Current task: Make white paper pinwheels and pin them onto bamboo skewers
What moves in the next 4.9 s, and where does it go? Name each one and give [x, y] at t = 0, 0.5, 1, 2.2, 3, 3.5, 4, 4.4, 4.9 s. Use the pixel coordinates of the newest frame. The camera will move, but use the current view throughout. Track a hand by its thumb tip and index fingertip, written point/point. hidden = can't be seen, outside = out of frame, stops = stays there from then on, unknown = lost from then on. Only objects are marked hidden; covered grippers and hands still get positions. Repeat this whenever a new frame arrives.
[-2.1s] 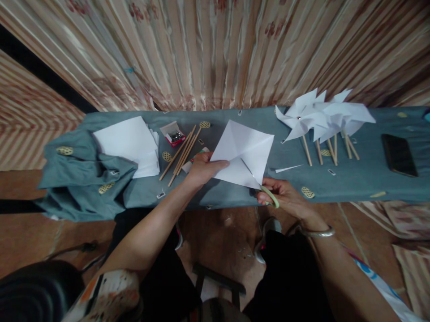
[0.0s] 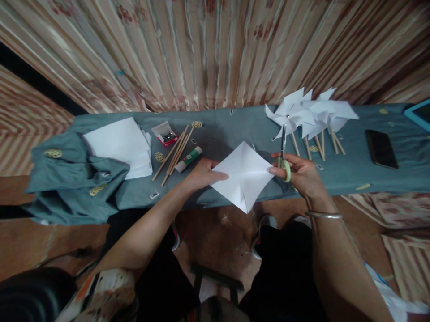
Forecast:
creased white paper square: [243, 174] [242, 145] [224, 143] [214, 132] [217, 135] [216, 134] [215, 134] [218, 135] [223, 139]
green-handled scissors: [283, 157] [291, 150] [260, 152] [233, 185] [233, 186] [233, 185] [232, 185] [233, 183] [235, 182]
left hand: [229, 178]/[226, 177] [214, 142]/[223, 147] [237, 156]/[231, 151] [222, 147]/[216, 142] [223, 150]/[218, 145] [223, 149]/[217, 145] [222, 148]/[216, 145] [221, 150]/[216, 150] [226, 155]/[220, 157]
right hand: [269, 169]/[271, 158] [270, 159]/[275, 151] [244, 160]/[249, 151] [231, 192]/[224, 193] [229, 191]/[224, 192] [228, 192]/[224, 192] [227, 193]/[224, 192] [228, 192]/[226, 190] [230, 190]/[227, 189]

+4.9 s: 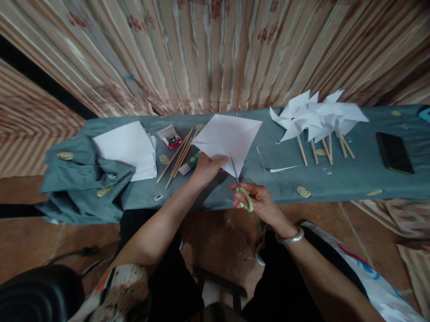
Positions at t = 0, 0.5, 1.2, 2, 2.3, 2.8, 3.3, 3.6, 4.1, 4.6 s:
creased white paper square: [226, 142] [227, 142] [229, 143] [233, 145] [233, 146] [234, 147] stops
left hand: [230, 158]/[224, 160] [229, 158]/[223, 160] [232, 160]/[227, 160] [235, 163]/[231, 161] [235, 164]/[232, 160] [236, 164]/[233, 163] [237, 166]/[234, 164] [237, 167]/[233, 167] stops

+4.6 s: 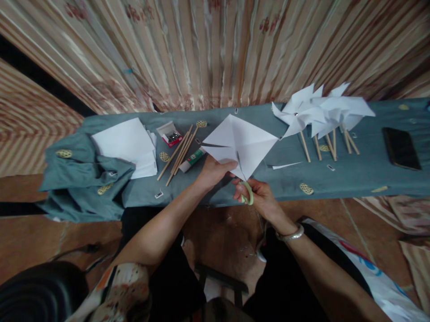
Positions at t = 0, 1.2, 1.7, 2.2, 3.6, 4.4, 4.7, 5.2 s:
creased white paper square: [237, 146] [235, 147] [220, 142] [239, 176] [235, 135] [243, 132] stops
green-handled scissors: [244, 182] [243, 184] [266, 186] [277, 160] [273, 168] [253, 190] stops
left hand: [239, 164]/[234, 165] [237, 164]/[233, 163] [221, 161]/[217, 151] [222, 189]/[221, 186] [224, 133]/[219, 127] [232, 130]/[228, 125] [231, 131]/[229, 124] [230, 133]/[229, 126]
right hand: [236, 187]/[234, 189] [233, 190]/[231, 192] [261, 200]/[259, 197] [260, 172]/[263, 165] [264, 169]/[253, 170] [246, 199]/[235, 192] stops

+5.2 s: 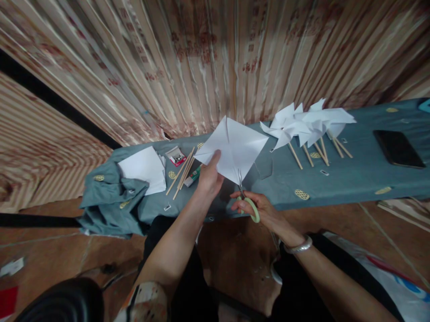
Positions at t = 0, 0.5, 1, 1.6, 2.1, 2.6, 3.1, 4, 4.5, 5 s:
creased white paper square: [231, 149] [230, 150] [229, 150] [228, 150] [230, 150] [233, 153] [232, 154] [235, 156] stops
left hand: [220, 151]/[220, 146] [220, 151]/[217, 144] [219, 151]/[217, 145] [217, 151]/[217, 146] [220, 152]/[218, 147] [223, 154]/[221, 150] [222, 154]/[221, 151] [224, 157]/[224, 154] [227, 159]/[227, 159] [227, 160]/[226, 160]

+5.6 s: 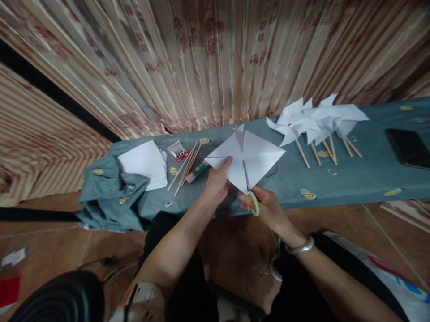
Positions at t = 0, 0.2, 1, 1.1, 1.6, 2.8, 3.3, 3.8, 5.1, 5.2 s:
creased white paper square: [244, 157] [243, 158] [243, 157] [243, 158] [238, 154] [244, 178] [249, 153] [238, 154] [227, 147] [228, 148]
green-handled scissors: [249, 190] [249, 190] [249, 190] [249, 190] [247, 195] [284, 174] [285, 161] [271, 165] [243, 196] [243, 196]
left hand: [233, 157]/[232, 157] [232, 157]/[232, 157] [232, 157]/[232, 158] [232, 157]/[232, 158] [227, 154]/[226, 152] [235, 168]/[234, 169] [242, 164]/[244, 162] [242, 166]/[233, 158] [228, 158]/[223, 157] [229, 159]/[223, 156]
right hand: [238, 196]/[241, 199] [238, 196]/[241, 200] [237, 196]/[240, 199] [237, 196]/[241, 199] [238, 204]/[240, 200] [268, 182]/[273, 171] [266, 169]/[272, 163] [253, 171]/[258, 166] [235, 205]/[231, 201] [235, 204]/[232, 202]

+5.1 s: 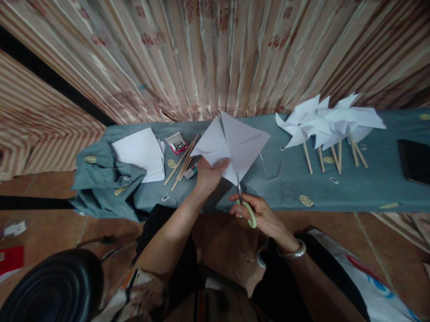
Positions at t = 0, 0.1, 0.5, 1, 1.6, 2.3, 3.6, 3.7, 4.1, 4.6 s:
creased white paper square: [230, 147] [231, 147] [232, 147] [232, 148] [230, 148] [233, 150] [236, 153] [236, 153] [236, 153] [237, 156]
left hand: [231, 159]/[226, 156] [231, 160]/[225, 156] [232, 160]/[224, 154] [231, 160]/[224, 157] [229, 159]/[225, 157] [232, 161]/[226, 159] [234, 165]/[230, 163] [234, 165]/[229, 162] [233, 164]/[228, 162] [236, 167]/[231, 164]

